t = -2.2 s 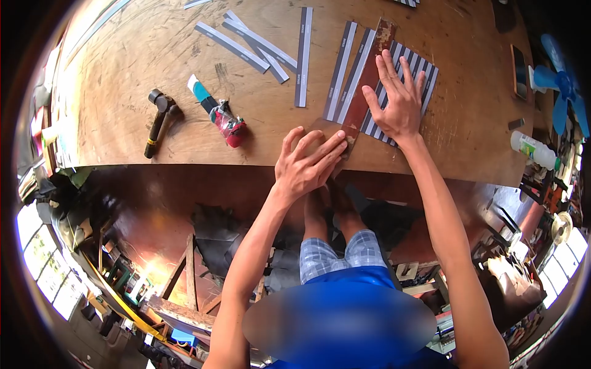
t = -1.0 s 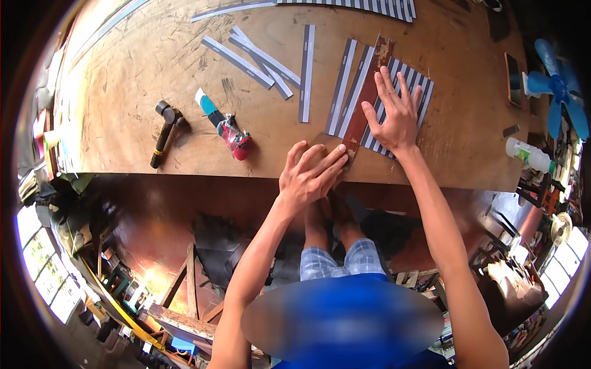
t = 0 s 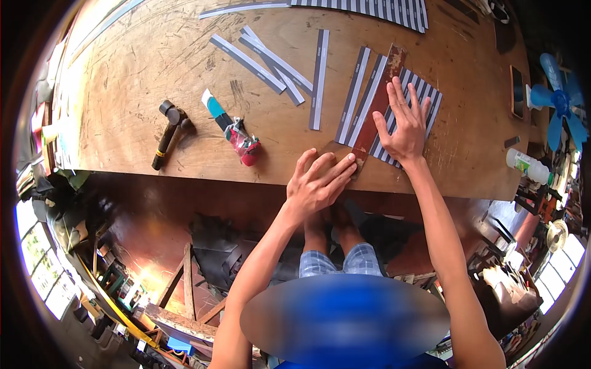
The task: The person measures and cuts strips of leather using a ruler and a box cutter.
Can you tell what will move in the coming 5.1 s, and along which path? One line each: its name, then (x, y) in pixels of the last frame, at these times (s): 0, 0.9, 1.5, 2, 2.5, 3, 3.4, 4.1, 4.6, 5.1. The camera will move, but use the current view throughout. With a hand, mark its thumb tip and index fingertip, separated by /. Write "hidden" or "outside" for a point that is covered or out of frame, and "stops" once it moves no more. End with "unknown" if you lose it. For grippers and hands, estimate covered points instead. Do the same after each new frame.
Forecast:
box cutter with teal and red taped handle: (231, 128) (231, 128) (226, 120) (230, 115) (251, 94) (360, 51) (357, 49) (377, 44) (378, 56) (336, 146)
left hand: (342, 178)/(353, 164) (344, 178)/(355, 165) (233, 145)/(246, 122) (246, 109)/(239, 101) (291, 81)/(293, 75) (389, 56)/(387, 56) (380, 53)/(376, 50) (392, 54)/(380, 50) (393, 69)/(377, 59) (357, 145)/(344, 145)
right hand: (376, 114)/(389, 82) (365, 146)/(392, 80) stops

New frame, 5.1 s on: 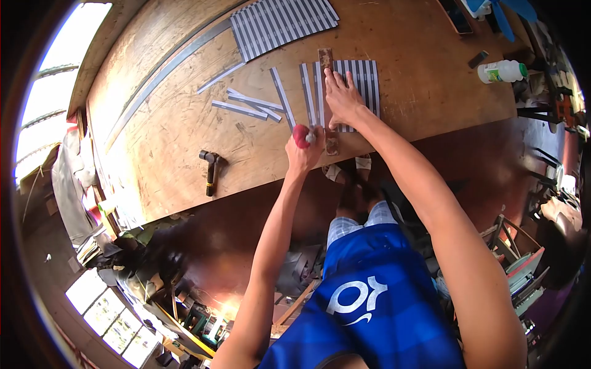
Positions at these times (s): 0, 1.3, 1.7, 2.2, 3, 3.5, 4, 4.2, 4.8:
box cutter with teal and red taped handle: (307, 137) (241, 148) stops
grey and white strip: (307, 94) (306, 90) (295, 99) stops
grey and white strip: (319, 93) (315, 89) (301, 97) stops
left hand: (322, 130)/(314, 133) (322, 132)/(321, 116) (332, 140)/(330, 124) (338, 150)/(339, 134) (339, 155)/(337, 139) stops
right hand: (335, 128)/(329, 79) (335, 126)/(330, 76) (334, 111)/(327, 75) (338, 103)/(330, 88) stops

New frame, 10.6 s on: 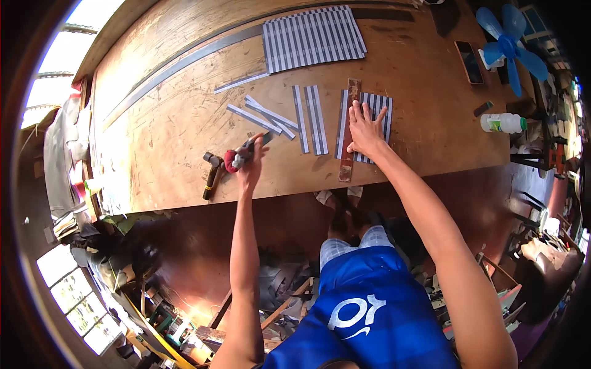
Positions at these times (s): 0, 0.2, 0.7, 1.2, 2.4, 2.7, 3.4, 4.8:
box cutter with teal and red taped handle: (248, 151) (302, 112) (322, 95) (324, 95) (334, 86) (332, 106) (312, 175) (245, 157)
grey and white strip: hidden hidden hidden hidden hidden hidden (341, 125) (327, 117)
left hand: (263, 138)/(263, 133) (316, 104)/(318, 103) (338, 89)/(335, 93) (338, 90)/(338, 90) (347, 89)/(333, 87) (346, 107)/(332, 106) (322, 169)/(316, 170) (337, 175)/(342, 164)

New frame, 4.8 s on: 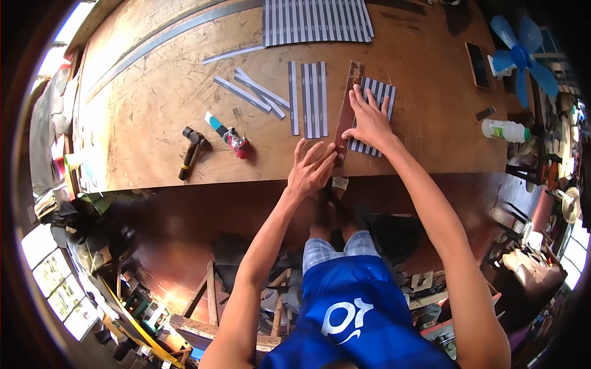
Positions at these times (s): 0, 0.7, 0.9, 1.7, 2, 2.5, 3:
left hand: (328, 163)/(335, 151) (336, 171)/(340, 157) stops
right hand: (346, 137)/(353, 90) (349, 125)/(351, 99) (351, 123)/(353, 99) unknown

